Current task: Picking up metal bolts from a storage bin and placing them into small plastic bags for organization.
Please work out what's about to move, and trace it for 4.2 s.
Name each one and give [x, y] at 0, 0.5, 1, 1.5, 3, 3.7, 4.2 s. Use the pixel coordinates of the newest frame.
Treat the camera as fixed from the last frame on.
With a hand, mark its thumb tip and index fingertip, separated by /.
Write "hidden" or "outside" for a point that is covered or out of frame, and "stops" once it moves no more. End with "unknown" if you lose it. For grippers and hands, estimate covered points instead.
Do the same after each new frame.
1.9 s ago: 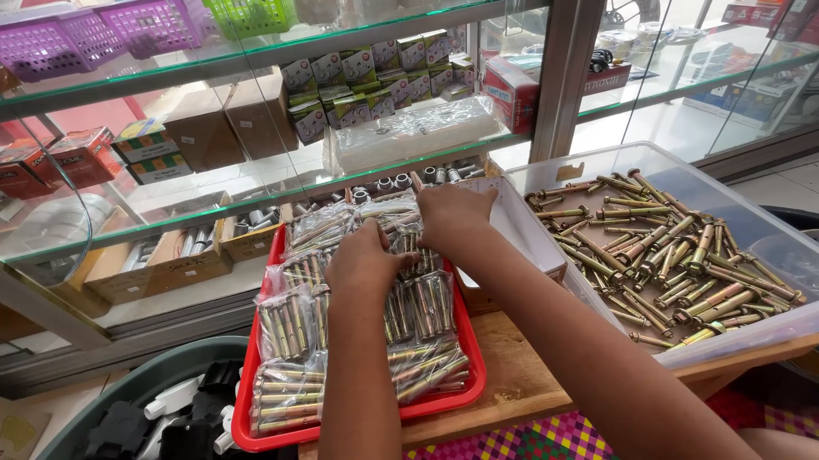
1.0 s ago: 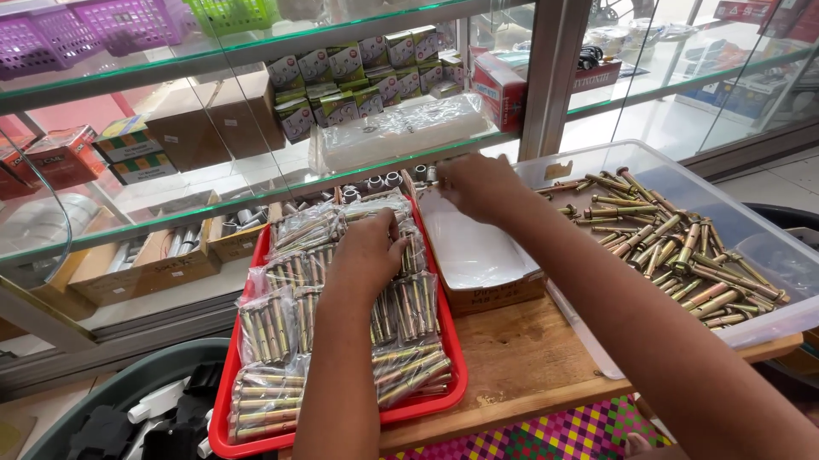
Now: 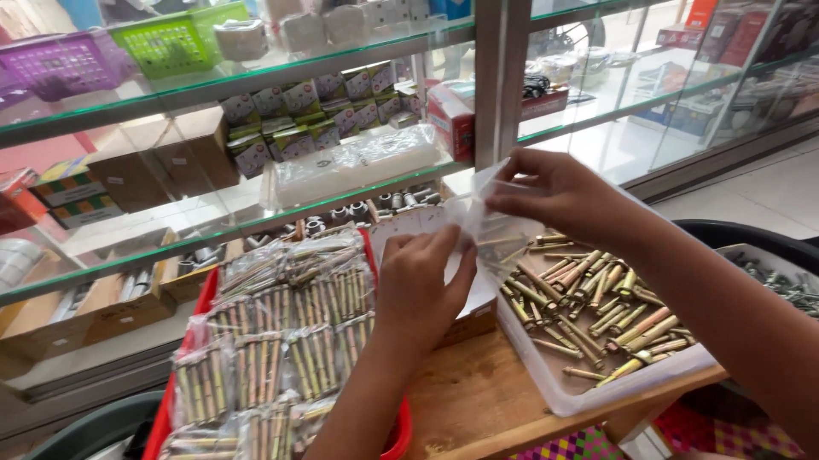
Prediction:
small clear plastic bag: [489, 224] [591, 165] [612, 143] [599, 184] [588, 185] [569, 190] [566, 189]
gold metal bolt: hidden hidden hidden hidden hidden [550, 202] [532, 203]
left hand: [473, 252]/[467, 249] [474, 187]/[473, 185] [461, 186]/[454, 193] [524, 223]/[515, 225] [499, 222]/[495, 225] [507, 230]/[499, 234] [500, 220]/[502, 207]
right hand: [490, 206]/[496, 198] [577, 191]/[576, 172] [562, 190]/[584, 181] [537, 212]/[550, 208] [539, 230]/[536, 234] [561, 207]/[553, 192] [548, 202]/[535, 196]

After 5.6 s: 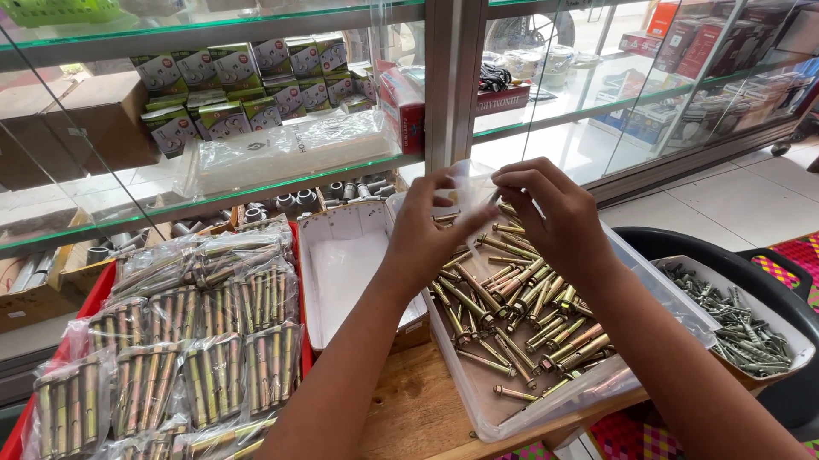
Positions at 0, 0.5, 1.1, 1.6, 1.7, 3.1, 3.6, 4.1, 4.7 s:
small clear plastic bag: [468, 204] [469, 218] [474, 195] [460, 170] [466, 169] [456, 177] [471, 190] [492, 204] [472, 228]
gold metal bolt: [493, 201] [475, 260] [486, 220] [486, 221] [482, 233] [452, 244] [455, 244] hidden hidden
gold metal bolt: hidden hidden hidden hidden hidden [525, 204] [550, 161] [546, 162] [475, 204]
left hand: [500, 212]/[454, 175] [484, 216]/[492, 203] [485, 211]/[461, 193] [478, 220]/[467, 207] [475, 213]/[464, 206] [446, 188]/[451, 188] [466, 198]/[463, 188] [486, 217]/[487, 194] [490, 212]/[487, 210]
right hand: [503, 189]/[493, 185] [506, 185]/[502, 167] [503, 203]/[498, 197] [503, 205]/[501, 212] [500, 213]/[498, 223] [533, 222]/[528, 209] [565, 149]/[551, 136] [553, 153]/[588, 132] [484, 208]/[473, 198]

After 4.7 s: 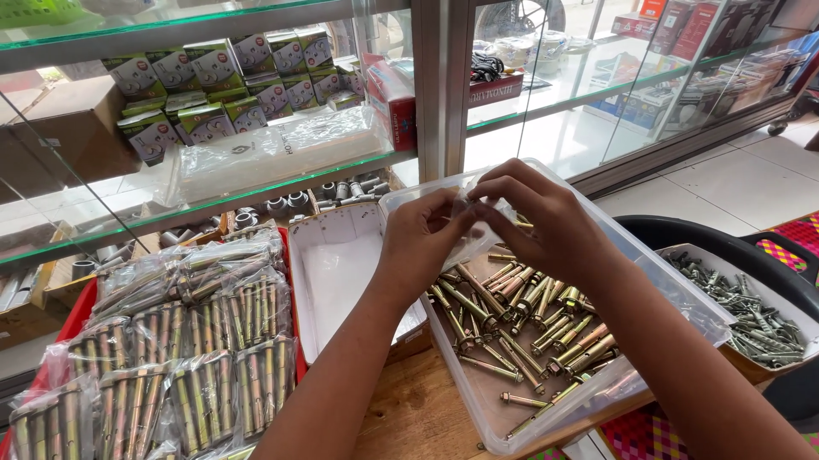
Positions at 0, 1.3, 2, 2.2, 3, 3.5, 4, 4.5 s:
small clear plastic bag: [468, 230] [453, 186] [479, 169] [483, 171] [468, 161] [458, 160] [479, 191] [495, 218]
gold metal bolt: [471, 204] [467, 240] [463, 222] [458, 227] hidden hidden hidden hidden
gold metal bolt: hidden hidden hidden hidden [522, 204] [528, 208] [549, 160] [545, 166]
left hand: [487, 211]/[484, 210] [475, 207]/[435, 170] [467, 231]/[458, 213] [461, 229]/[453, 215] [467, 221]/[461, 216] [471, 216]/[462, 211] [481, 243]/[473, 229] [484, 259]/[481, 243]
right hand: [481, 208]/[468, 198] [489, 234]/[485, 223] [499, 212]/[506, 202] [516, 196]/[506, 184] [531, 233]/[525, 225] [526, 234]/[532, 217] [566, 153]/[570, 149] [575, 143]/[592, 148]

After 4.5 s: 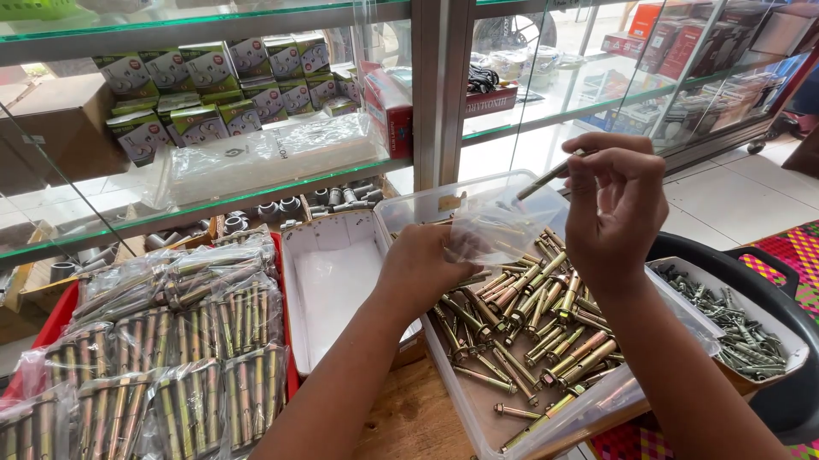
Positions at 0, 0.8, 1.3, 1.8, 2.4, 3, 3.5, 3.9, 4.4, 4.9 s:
small clear plastic bag: [493, 227] [487, 257] [490, 264] [473, 239] [465, 223] [468, 201] [461, 188] [476, 189] [477, 192] [484, 171]
gold metal bolt: [546, 178] [491, 224] [506, 255] [497, 235] [485, 223] [472, 246] hidden hidden hidden hidden
left hand: [481, 268]/[478, 252] [496, 291]/[485, 261] [491, 245]/[491, 234] [466, 219]/[464, 208] [464, 212]/[456, 197] [471, 226]/[468, 204] [471, 233]/[463, 218] [465, 217]/[460, 218] [469, 218]/[462, 208] [460, 208]/[461, 206]
right hand: [577, 156]/[594, 162] [496, 199]/[493, 204] [488, 209]/[483, 214] [489, 219]/[511, 160] [493, 210]/[486, 216] [476, 253]/[487, 174] [483, 231]/[480, 231] [489, 225]/[482, 229] [488, 246]/[483, 235] [513, 192]/[485, 197]

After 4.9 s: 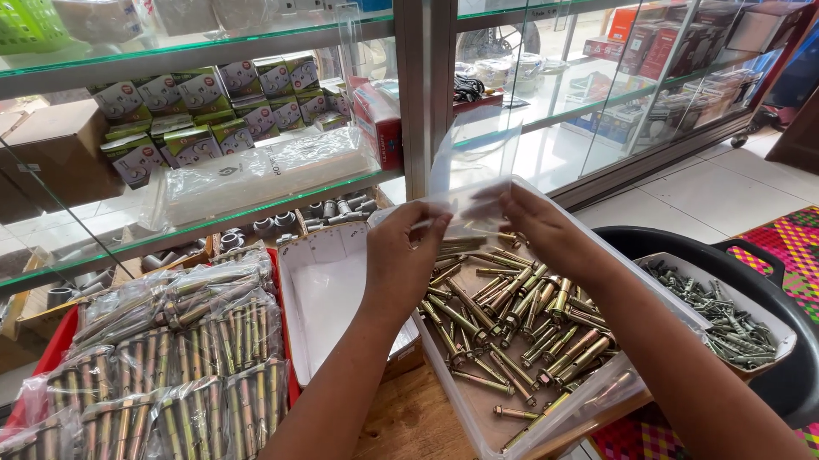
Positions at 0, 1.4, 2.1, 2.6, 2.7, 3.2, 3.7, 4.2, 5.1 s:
small clear plastic bag: [471, 179] [448, 207] [461, 222] [466, 226] [467, 227] [477, 241] [475, 252] [468, 245] [441, 205]
gold metal bolt: hidden [495, 272] [490, 286] [536, 181] [552, 164] [487, 220] [486, 244] [473, 221] [466, 235]
left hand: [449, 215]/[450, 214] [431, 211]/[442, 208] [433, 217]/[446, 214] [439, 219]/[450, 215] [445, 217]/[446, 224] [456, 219]/[468, 221] [458, 223]/[462, 221] [471, 248]/[454, 213] [437, 207]/[429, 202]
right hand: [500, 198]/[473, 203] [498, 272]/[507, 268] [495, 282]/[502, 282] [548, 157]/[568, 152] [570, 146]/[594, 151] [490, 207]/[486, 196] [476, 215]/[469, 209] [482, 222]/[463, 209] [475, 249]/[464, 250]

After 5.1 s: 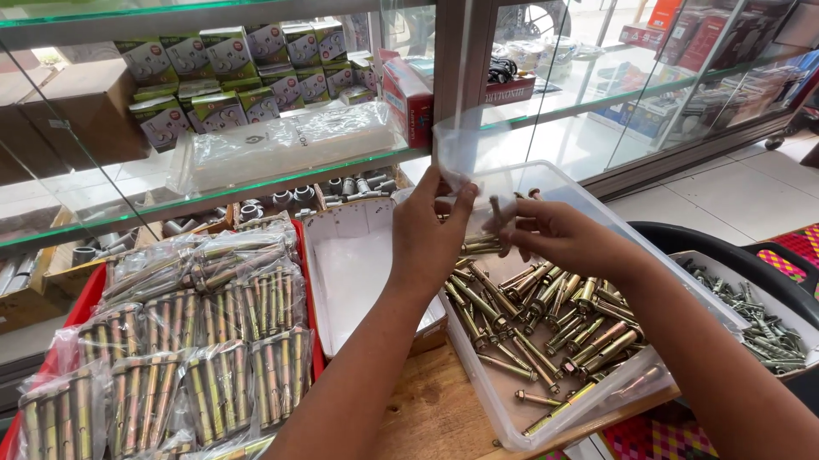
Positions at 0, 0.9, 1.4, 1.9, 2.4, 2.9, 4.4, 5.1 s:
small clear plastic bag: [473, 185] [478, 166] [471, 162] [482, 166] [511, 208] [522, 215] [501, 225] [525, 218]
gold metal bolt: hidden hidden [516, 282] [518, 271] [556, 171] [578, 155] [504, 263] [525, 252]
left hand: [472, 187]/[462, 181] [496, 218]/[484, 199] [488, 219]/[480, 201] [490, 223]/[482, 205] [495, 249]/[494, 237] [486, 254]/[495, 249] [498, 212]/[490, 207] [515, 217]/[505, 205]
right hand: [505, 232]/[493, 233] [526, 206]/[514, 208] [518, 286]/[527, 280] [515, 275]/[524, 275] [551, 183]/[579, 178] [604, 151]/[601, 144] [516, 224]/[510, 208] [533, 200]/[525, 203]

